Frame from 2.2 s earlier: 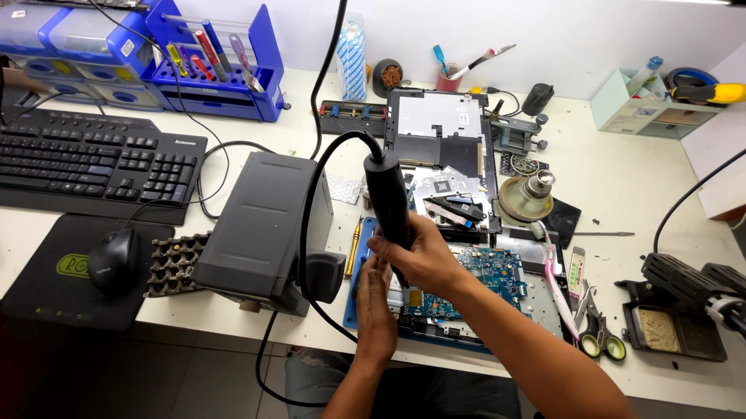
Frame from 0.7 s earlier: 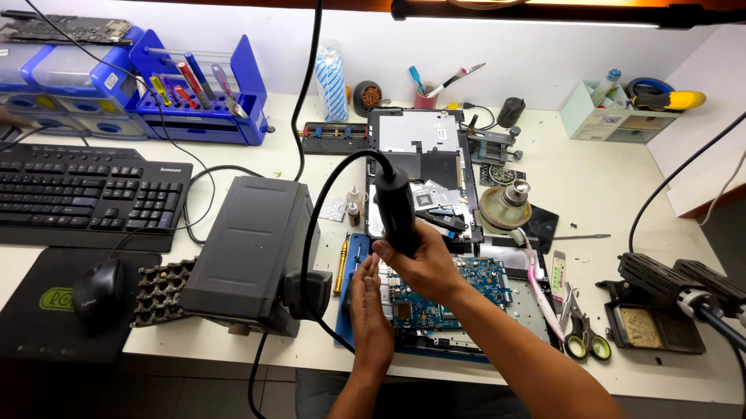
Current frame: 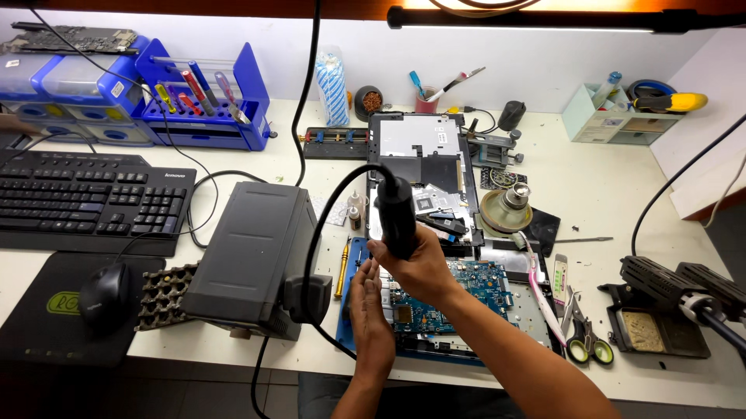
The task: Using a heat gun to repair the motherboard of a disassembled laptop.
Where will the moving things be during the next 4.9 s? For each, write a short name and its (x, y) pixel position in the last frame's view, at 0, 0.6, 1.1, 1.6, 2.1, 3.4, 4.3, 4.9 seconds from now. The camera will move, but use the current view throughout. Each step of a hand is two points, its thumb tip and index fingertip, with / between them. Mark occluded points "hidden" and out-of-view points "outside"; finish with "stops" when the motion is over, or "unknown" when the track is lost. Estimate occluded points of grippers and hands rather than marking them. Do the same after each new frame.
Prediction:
black corded heat gun: (397, 219) (402, 216) (400, 213) (429, 218) (449, 230) (420, 251) (394, 227) (382, 228)
left hand: (369, 284)/(368, 259) (368, 284)/(368, 259) (389, 288)/(380, 259) (420, 299)/(408, 268) (446, 324)/(425, 283) (387, 281)/(383, 258) (363, 282)/(370, 261) (356, 287)/(362, 265)
right hand: (370, 247)/(387, 259) (373, 246)/(391, 256) (376, 236)/(395, 247) (406, 246)/(427, 254) (422, 255)/(445, 264) (396, 274)/(419, 280) (370, 256)/(394, 263) (358, 263)/(381, 273)

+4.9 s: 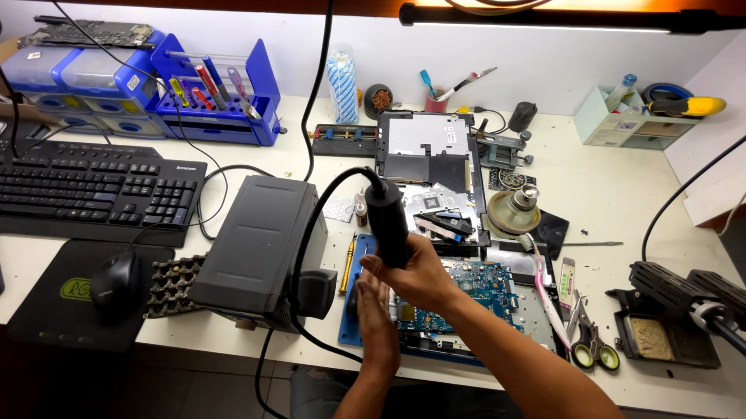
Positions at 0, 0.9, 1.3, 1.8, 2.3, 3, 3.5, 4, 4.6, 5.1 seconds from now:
black corded heat gun: (388, 225) (397, 242) (397, 234) (398, 238) (424, 223) (384, 232) (410, 233) (389, 218) (422, 243) (406, 219)
right hand: (363, 259)/(386, 270) (372, 272)/(384, 277) (373, 262)/(398, 272) (379, 263)/(406, 270) (399, 247)/(416, 251) (364, 264)/(387, 267) (393, 254)/(410, 256) (363, 245)/(390, 257) (400, 265)/(418, 268) (378, 244)/(398, 252)

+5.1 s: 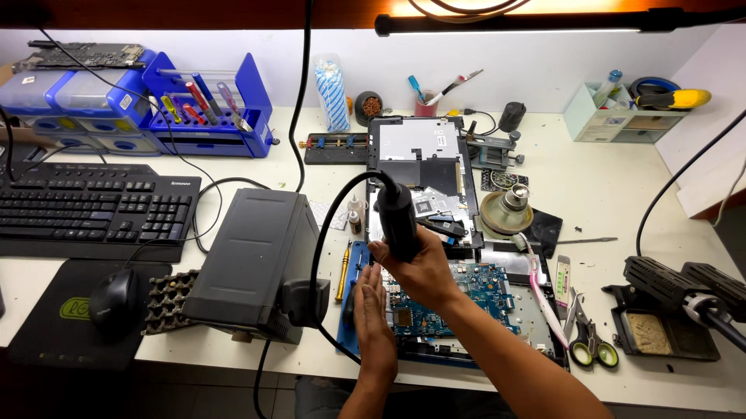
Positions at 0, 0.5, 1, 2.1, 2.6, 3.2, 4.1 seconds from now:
black corded heat gun: (399, 223) (422, 242) (426, 233) (446, 238) (403, 230) (471, 231) (444, 245)
left hand: (366, 288)/(367, 264) (372, 286)/(371, 262) (370, 286)/(370, 263) (368, 289)/(367, 264) (365, 289)/(364, 265) (430, 291)/(404, 262) (397, 288)/(384, 262)
right hand: (372, 249)/(392, 256) (404, 263)/(427, 265) (406, 254)/(426, 259) (419, 265)/(440, 275) (371, 258)/(395, 270) (442, 253)/(466, 261) (422, 278)/(449, 283)

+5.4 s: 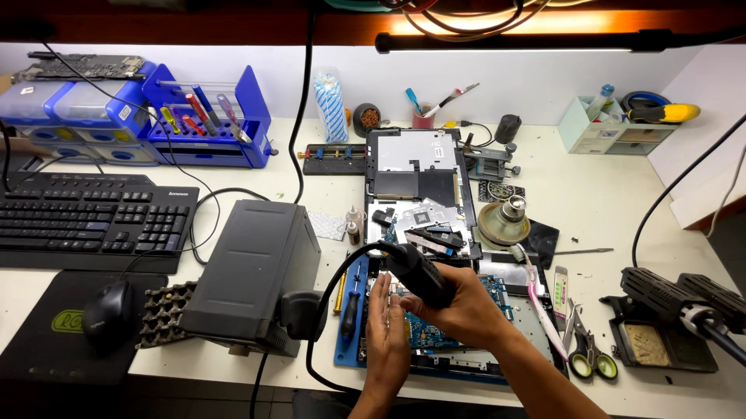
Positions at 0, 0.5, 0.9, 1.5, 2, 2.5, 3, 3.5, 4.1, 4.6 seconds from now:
black corded heat gun: (420, 276) (409, 283) (404, 286) (392, 315) (387, 328) (383, 332) (378, 316) (348, 320) (351, 335) (357, 339)
left hand: (394, 299)/(383, 272) (395, 301)/(378, 276) (393, 299)/(387, 268) (392, 297)/(396, 283) (390, 299)/(399, 277) (378, 308)/(392, 275) (356, 333)/(378, 283) (383, 319)/(377, 289) (398, 306)/(377, 281) (403, 311)/(400, 302)
right hand: (401, 303)/(423, 302) (390, 312)/(397, 304) (385, 313)/(401, 312) (402, 325)/(405, 317) (408, 332)/(405, 319) (401, 323)/(401, 320) (385, 342)/(392, 311) (429, 320)/(392, 257) (465, 283)/(453, 263) (458, 301)/(455, 275)

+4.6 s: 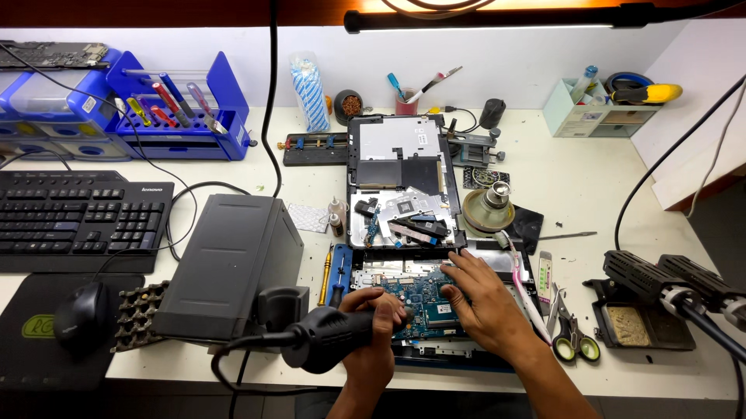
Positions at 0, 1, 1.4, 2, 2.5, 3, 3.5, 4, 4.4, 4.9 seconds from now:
black corded heat gun: (339, 334) (335, 336) (330, 327) (376, 316) (378, 305) (367, 311) (358, 313) (327, 327) (350, 321) (327, 333)
left hand: (386, 304)/(382, 295) (376, 296)/(367, 289) (375, 291)/(368, 288) (427, 293)/(421, 281) (433, 286)/(429, 281) (421, 290)/(418, 284) (404, 290)/(399, 283) (368, 288)/(360, 281) (399, 288)/(396, 284) (372, 290)/(365, 286)
right hand: (443, 290)/(440, 264) (419, 347)/(420, 272) (423, 346)/(427, 270) (448, 346)/(459, 263) (451, 346)/(464, 262) (448, 344)/(457, 262) (446, 342)/(452, 263) (438, 340)/(444, 267) (441, 343)/(450, 267) (430, 344)/(436, 270)

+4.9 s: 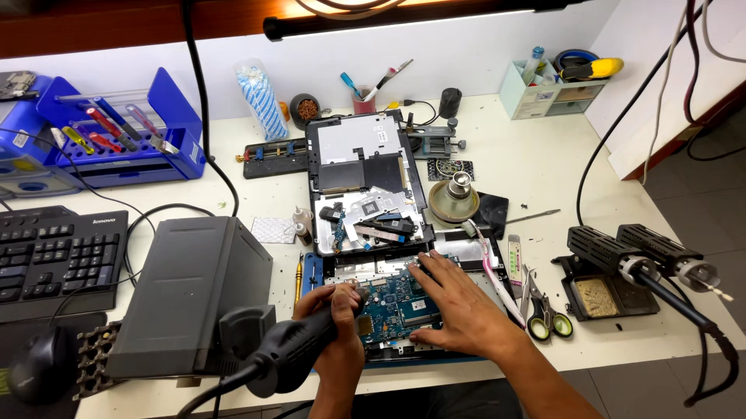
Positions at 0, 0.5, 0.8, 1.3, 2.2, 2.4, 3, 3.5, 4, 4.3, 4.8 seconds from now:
black corded heat gun: (300, 345) (286, 339) (279, 345) (304, 336) (336, 311) (326, 320) (340, 316) (321, 318) (304, 329) (293, 327) (295, 334)
left hand: (342, 294)/(334, 291) (330, 299)/(323, 293) (323, 303)/(315, 295) (348, 293)/(342, 291) (378, 283)/(376, 280) (370, 286)/(362, 284) (379, 288)/(376, 279) (367, 288)/(361, 284) (349, 293)/(340, 283) (343, 297)/(333, 285) (342, 289)/(339, 286)
right hand: (411, 338)/(409, 264) (404, 339)/(398, 270) (403, 339)/(398, 270) (414, 337)/(411, 265) (426, 336)/(427, 257) (423, 336)/(420, 258) (432, 336)/(431, 258) (440, 332)/(438, 255) (435, 332)/(434, 257) (434, 331)/(432, 255) (417, 324)/(418, 256)

